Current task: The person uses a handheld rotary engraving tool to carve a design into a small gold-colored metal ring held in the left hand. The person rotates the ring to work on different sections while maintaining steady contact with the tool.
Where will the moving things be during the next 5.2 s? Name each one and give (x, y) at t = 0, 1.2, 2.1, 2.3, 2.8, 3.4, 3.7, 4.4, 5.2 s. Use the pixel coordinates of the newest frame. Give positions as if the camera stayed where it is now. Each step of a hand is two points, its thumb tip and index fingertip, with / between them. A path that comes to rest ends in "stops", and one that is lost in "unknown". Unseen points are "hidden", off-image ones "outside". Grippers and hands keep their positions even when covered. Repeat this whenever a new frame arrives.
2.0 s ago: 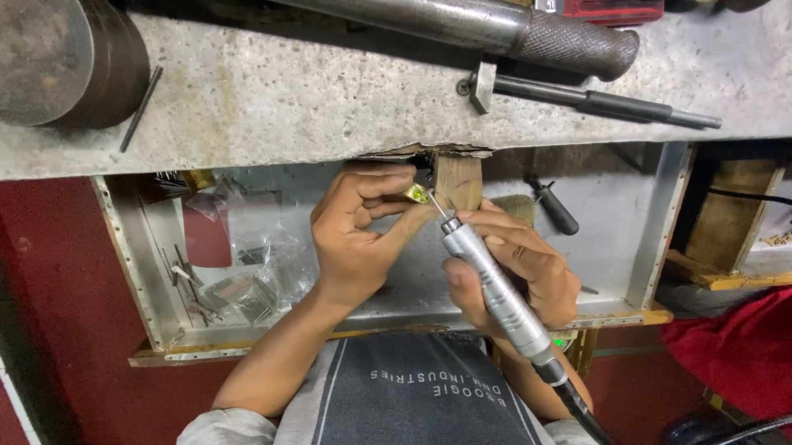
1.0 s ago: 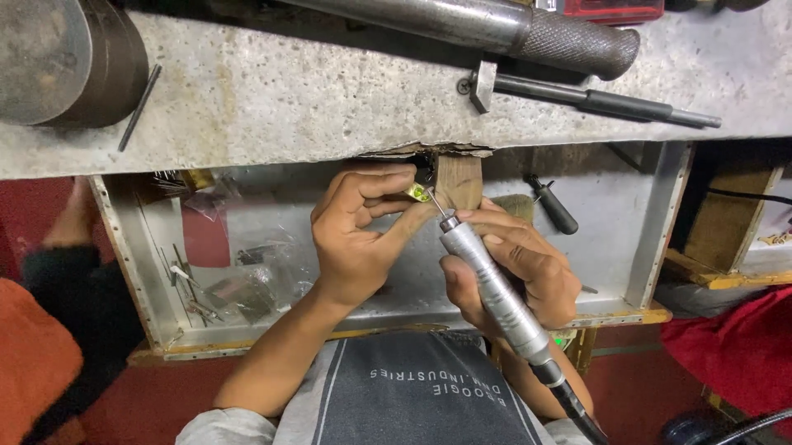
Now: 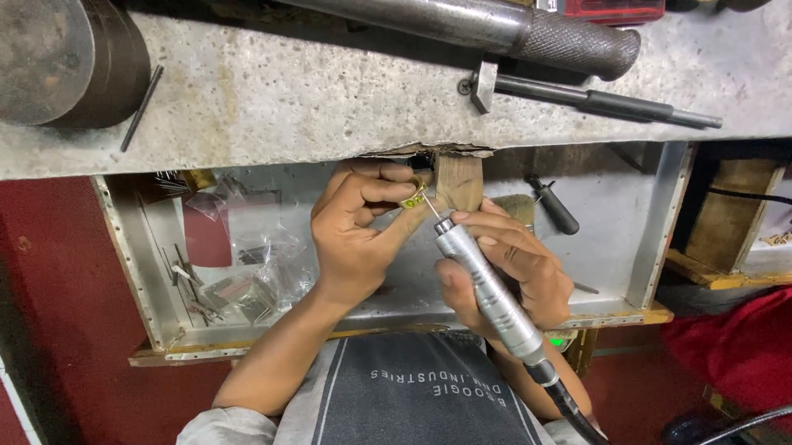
left hand: (424, 205)/(403, 190) (434, 200)/(422, 181) (432, 199)/(423, 183) (433, 200)/(422, 183) (441, 217)/(414, 185) (433, 207)/(421, 195) (433, 209)/(421, 193) (436, 207)/(420, 186) (432, 205)/(409, 171)
right hand: (435, 259)/(467, 245) (447, 261)/(480, 239) (439, 272)/(473, 248) (441, 263)/(472, 244) (451, 273)/(474, 251) (438, 272)/(474, 244) (442, 270)/(474, 243) (447, 269)/(478, 244) (437, 268)/(474, 242)

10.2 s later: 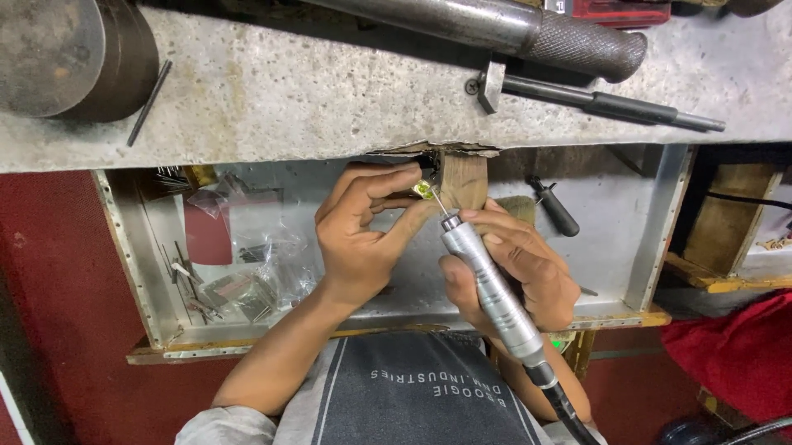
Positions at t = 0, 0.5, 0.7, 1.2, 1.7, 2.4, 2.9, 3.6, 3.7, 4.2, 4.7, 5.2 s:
left hand: (432, 204)/(409, 171) (434, 201)/(409, 170) (432, 202)/(409, 169) (432, 201)/(411, 169) (433, 209)/(408, 186) (437, 208)/(428, 190) (436, 210)/(427, 193) (433, 207)/(426, 189) (433, 205)/(426, 189) (435, 208)/(427, 192) (435, 203)/(411, 166) (434, 204)/(412, 167)

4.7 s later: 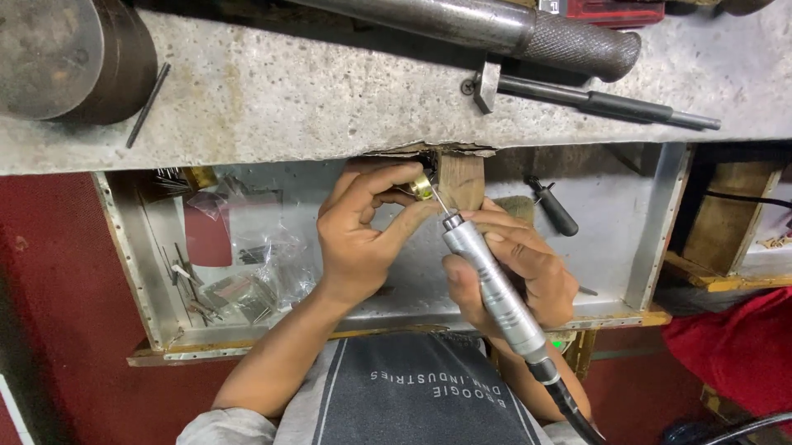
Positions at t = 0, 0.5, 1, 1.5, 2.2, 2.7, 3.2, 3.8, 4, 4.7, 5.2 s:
left hand: (432, 203)/(408, 166) (431, 204)/(408, 168) (432, 204)/(410, 167) (433, 203)/(410, 166) (430, 202)/(411, 166) (432, 204)/(410, 167) (429, 202)/(413, 168) (427, 203)/(396, 176) stops

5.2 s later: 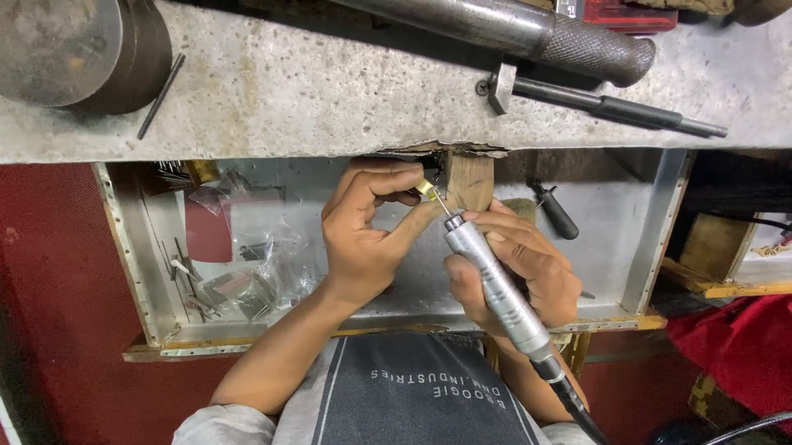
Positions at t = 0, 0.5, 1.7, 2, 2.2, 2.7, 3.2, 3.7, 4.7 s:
silver rotary engraving tool: (499, 287) (499, 286) (500, 290) (497, 290) (497, 290) (498, 290) (509, 289) (502, 289) (517, 290)
left hand: (438, 202)/(412, 173) (439, 202)/(413, 171) (440, 201)/(422, 184) (437, 201)/(423, 186) (437, 201)/(423, 185) (441, 203)/(417, 189) (437, 205)/(426, 190) stops
right hand: (443, 269)/(478, 241) (447, 265)/(478, 241) (443, 261)/(473, 244) (442, 268)/(469, 247) (441, 269)/(468, 244) (443, 272)/(469, 247) (455, 276)/(482, 246) (450, 263)/(487, 238) (467, 271)/(492, 245)

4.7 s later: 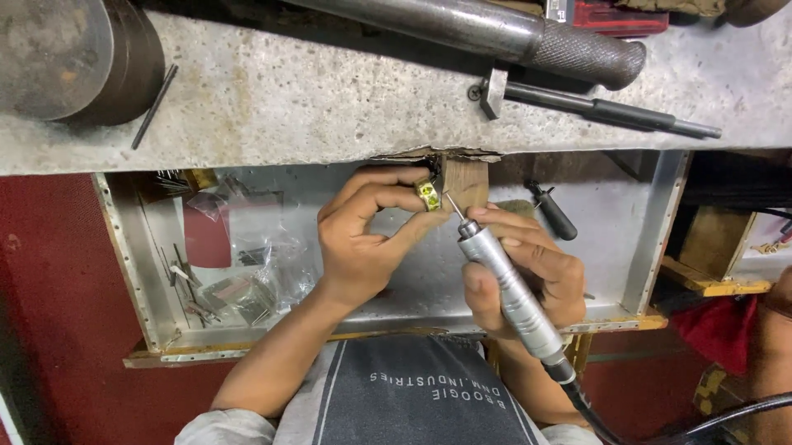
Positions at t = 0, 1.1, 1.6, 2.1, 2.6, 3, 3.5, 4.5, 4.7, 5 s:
left hand: (444, 209)/(424, 195) (442, 206)/(427, 167) (444, 207)/(429, 165) (443, 209)/(428, 167) (443, 207)/(417, 173) (444, 207)/(419, 174) (443, 206)/(421, 175) (444, 208)/(431, 169) stops

